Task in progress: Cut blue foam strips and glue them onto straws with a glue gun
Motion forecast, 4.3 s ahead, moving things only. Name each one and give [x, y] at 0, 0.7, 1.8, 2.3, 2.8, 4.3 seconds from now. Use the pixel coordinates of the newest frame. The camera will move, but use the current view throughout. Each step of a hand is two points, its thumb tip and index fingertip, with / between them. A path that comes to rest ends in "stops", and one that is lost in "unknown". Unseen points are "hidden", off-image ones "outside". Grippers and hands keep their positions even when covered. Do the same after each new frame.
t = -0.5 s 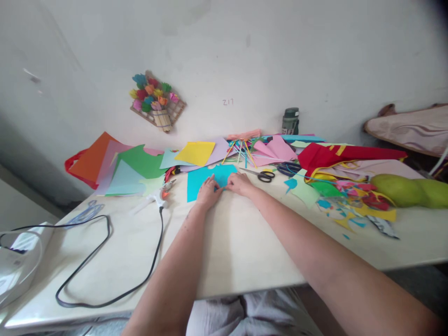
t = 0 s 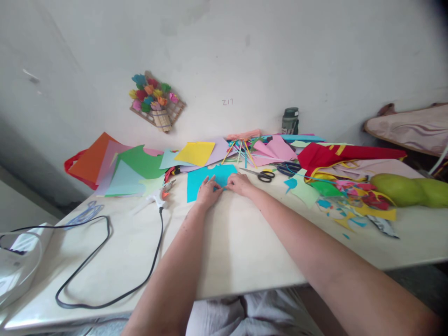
left hand: [222, 189]/[220, 190] [222, 189]/[220, 191] [221, 188]/[219, 191] [221, 188]/[219, 191] [222, 188]/[219, 192] [235, 192]/[238, 188]
right hand: [224, 186]/[229, 188] [225, 186]/[228, 188] [233, 186]/[238, 186] [240, 184]/[244, 185] [242, 184]/[247, 184] [244, 175]/[238, 176]

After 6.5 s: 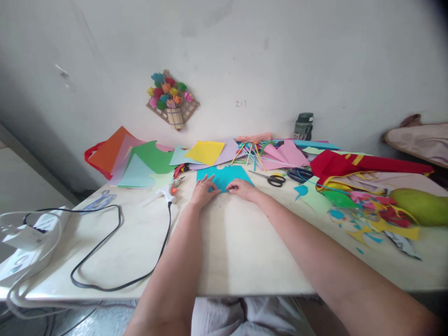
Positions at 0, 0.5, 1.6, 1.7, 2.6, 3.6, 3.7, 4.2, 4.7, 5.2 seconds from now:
left hand: [220, 191]/[218, 192] [219, 190]/[215, 193] [216, 190]/[219, 183] [219, 190]/[220, 182] [217, 190]/[217, 182] [216, 192]/[210, 194] [216, 192]/[211, 194] [210, 193]/[207, 193] [206, 197]/[204, 195] [207, 196]/[203, 197]
right hand: [230, 191]/[226, 190] [229, 192]/[223, 190] [224, 196]/[221, 194] [224, 196]/[221, 194] [233, 192]/[234, 192] [233, 185]/[231, 186] [223, 188]/[220, 187] [217, 190]/[213, 189] stops

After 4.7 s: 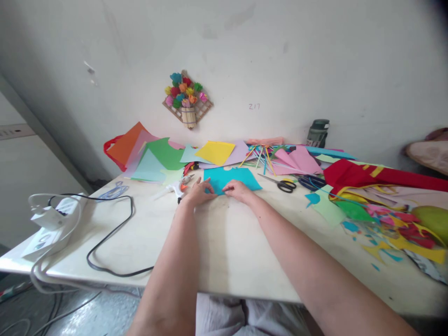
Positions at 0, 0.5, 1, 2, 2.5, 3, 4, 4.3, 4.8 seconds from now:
right hand: [226, 193]/[222, 191] [226, 193]/[220, 192] [225, 198]/[220, 195] [218, 199]/[216, 197] [214, 200]/[213, 197] [220, 198]/[219, 197] [237, 187]/[232, 186] [237, 188]/[233, 185] [234, 191]/[230, 193]

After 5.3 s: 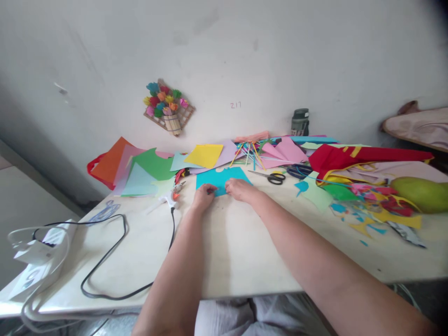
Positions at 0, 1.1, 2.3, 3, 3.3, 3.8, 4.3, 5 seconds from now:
left hand: [213, 194]/[217, 190] [221, 192]/[221, 193] [221, 191]/[218, 192] [219, 188]/[221, 182] [221, 188]/[223, 182] [224, 187]/[226, 186] [231, 186]/[225, 187] [240, 186]/[225, 184]
right hand: [229, 192]/[227, 194] [228, 191]/[225, 192] [225, 189]/[228, 188] [226, 189]/[230, 187] [225, 188]/[230, 184] [234, 187]/[238, 188] [239, 187]/[244, 188] [245, 186]/[250, 185]

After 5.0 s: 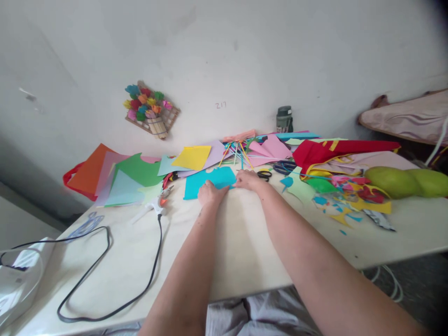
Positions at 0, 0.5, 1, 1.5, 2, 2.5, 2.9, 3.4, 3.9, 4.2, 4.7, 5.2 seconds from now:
left hand: [228, 186]/[214, 186] [228, 187]/[213, 184] [226, 187]/[212, 183] [217, 189]/[203, 183] [203, 194]/[190, 185] [200, 195]/[195, 199] [203, 195]/[198, 200] [202, 196]/[198, 199] [201, 196]/[196, 200] [200, 196]/[195, 200] [199, 197]/[195, 201] [196, 199]/[191, 202]
right hand: [234, 186]/[238, 185] [238, 185]/[243, 184] [224, 180]/[222, 184] [224, 185]/[222, 185] [217, 189]/[222, 185] [217, 190]/[222, 185] [219, 190]/[224, 185] [208, 195]/[206, 194] [210, 194]/[208, 194] [211, 195]/[207, 194] [210, 198]/[206, 197] [208, 201]/[205, 197]

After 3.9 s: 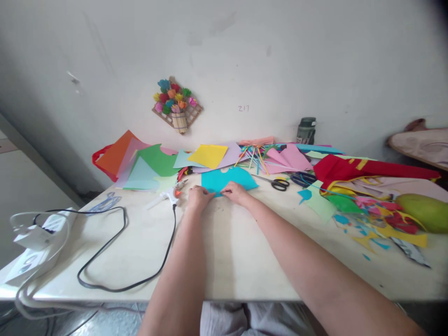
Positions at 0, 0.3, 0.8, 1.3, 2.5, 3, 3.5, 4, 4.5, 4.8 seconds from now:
left hand: [214, 194]/[209, 196] [213, 194]/[207, 197] [211, 194]/[207, 197] [209, 196]/[203, 198] [207, 195]/[203, 198] [204, 194]/[198, 187] unknown
right hand: [222, 193]/[220, 193] [223, 194]/[219, 193] [222, 197]/[219, 195] [221, 199]/[217, 195] [219, 201]/[216, 198] [219, 200]/[215, 195] [221, 195]/[218, 189] [225, 184]/[223, 183] [218, 184]/[218, 191] [220, 184]/[220, 189]

